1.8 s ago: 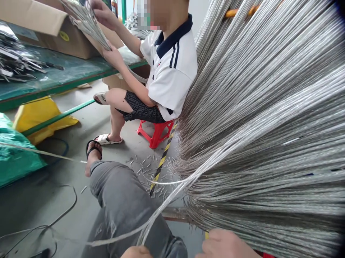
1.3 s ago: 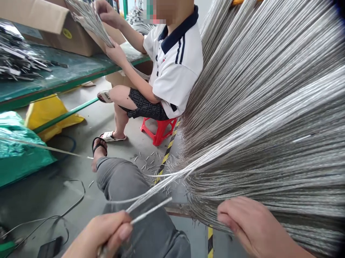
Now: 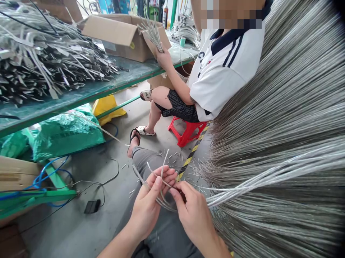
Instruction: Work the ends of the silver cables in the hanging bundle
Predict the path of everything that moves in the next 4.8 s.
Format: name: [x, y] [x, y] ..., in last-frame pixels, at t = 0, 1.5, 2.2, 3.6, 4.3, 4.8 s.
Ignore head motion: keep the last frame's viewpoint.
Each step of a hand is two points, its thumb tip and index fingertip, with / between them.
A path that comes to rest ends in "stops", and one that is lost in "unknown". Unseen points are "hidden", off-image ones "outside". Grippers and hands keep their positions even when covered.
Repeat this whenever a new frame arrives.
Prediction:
bunch of silver cables: [168, 202] [168, 199] [177, 193] [182, 170] [185, 177] [185, 174]
left hand: [160, 175]/[167, 168] [158, 175]/[161, 167] [172, 168]/[175, 170] [186, 166]/[185, 164] [188, 167]/[186, 169] [191, 168]/[188, 163]
right hand: [173, 188]/[172, 194] [174, 190]/[170, 187] [186, 180]/[183, 177] [205, 157]/[203, 148] [187, 178]/[182, 173] [186, 174]/[179, 169]

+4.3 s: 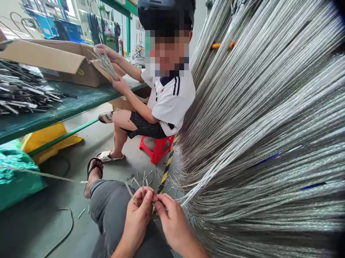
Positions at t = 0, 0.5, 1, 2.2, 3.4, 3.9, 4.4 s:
left hand: [152, 191]/[153, 193] [156, 191]/[155, 185] [155, 192]/[155, 192] [158, 193]/[159, 197] [156, 198]/[157, 203] [155, 198]/[156, 202] [155, 194]/[153, 203]
right hand: [155, 202]/[149, 198] [155, 198]/[148, 194] [155, 202]/[148, 197] [159, 205]/[158, 189] [160, 193]/[162, 196] [158, 187]/[160, 189] [155, 200]/[151, 201]

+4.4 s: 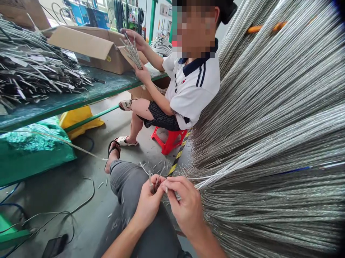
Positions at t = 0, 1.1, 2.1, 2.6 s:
right hand: [169, 185]/[165, 185] [170, 187]/[167, 187] [175, 175]/[175, 175] [176, 175]/[176, 172]

